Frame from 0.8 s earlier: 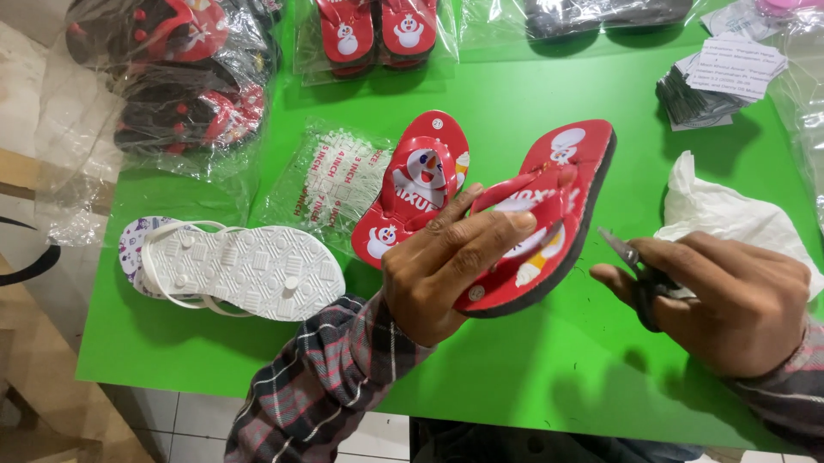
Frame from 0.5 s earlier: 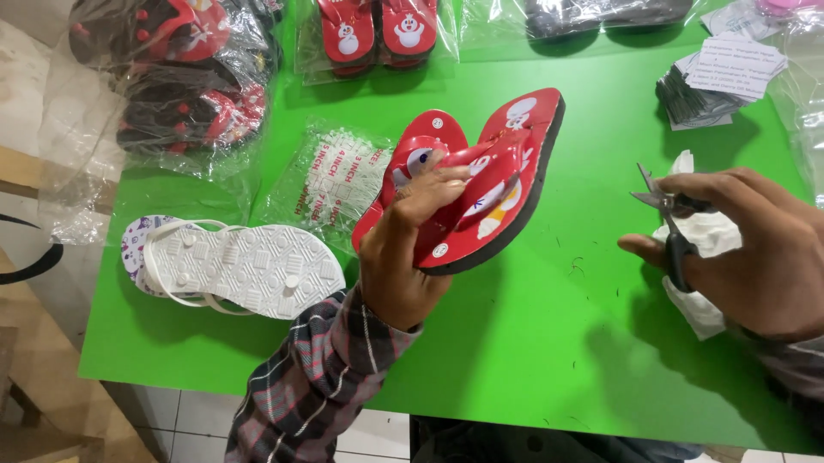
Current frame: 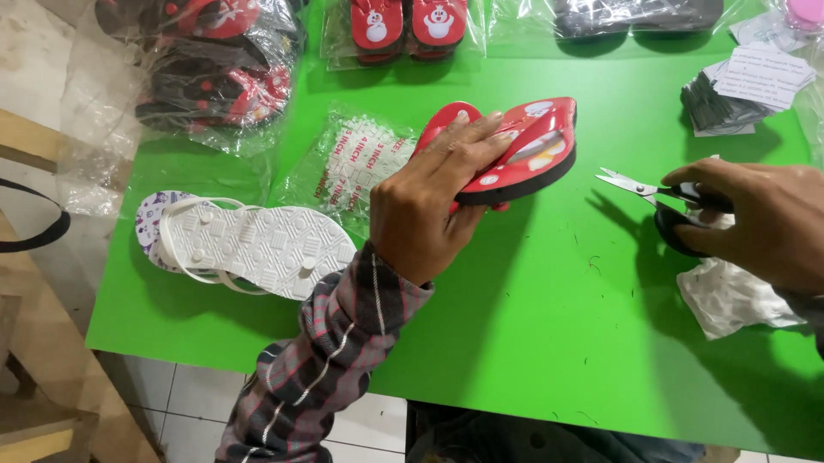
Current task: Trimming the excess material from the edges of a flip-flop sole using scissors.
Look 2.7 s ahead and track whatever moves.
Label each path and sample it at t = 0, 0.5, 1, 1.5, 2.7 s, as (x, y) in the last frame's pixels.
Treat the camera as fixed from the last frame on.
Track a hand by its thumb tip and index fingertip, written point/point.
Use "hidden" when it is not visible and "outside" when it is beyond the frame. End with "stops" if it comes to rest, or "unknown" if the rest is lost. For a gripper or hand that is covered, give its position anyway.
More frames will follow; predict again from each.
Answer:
red snowman flip-flop with black sole: (521, 152) (470, 135) (595, 119) (639, 115) (617, 149)
red snowman flip-flop with black sole: (438, 135) (438, 135) (442, 163) (443, 176) (519, 151)
black-handled scissors: (669, 203) (671, 220) stops
crumpled white cloth: (734, 280) (734, 280) (734, 280) (734, 280) (769, 249)
left hand: (500, 186)/(504, 135) (424, 170)/(387, 136) (490, 120)/(471, 90) (438, 176)/(417, 143) (590, 141)/(579, 121)
right hand: (681, 231)/(671, 176) (681, 216)/(681, 162) (646, 200)/(646, 150) (655, 149)/(668, 113) (775, 267)/(780, 246)

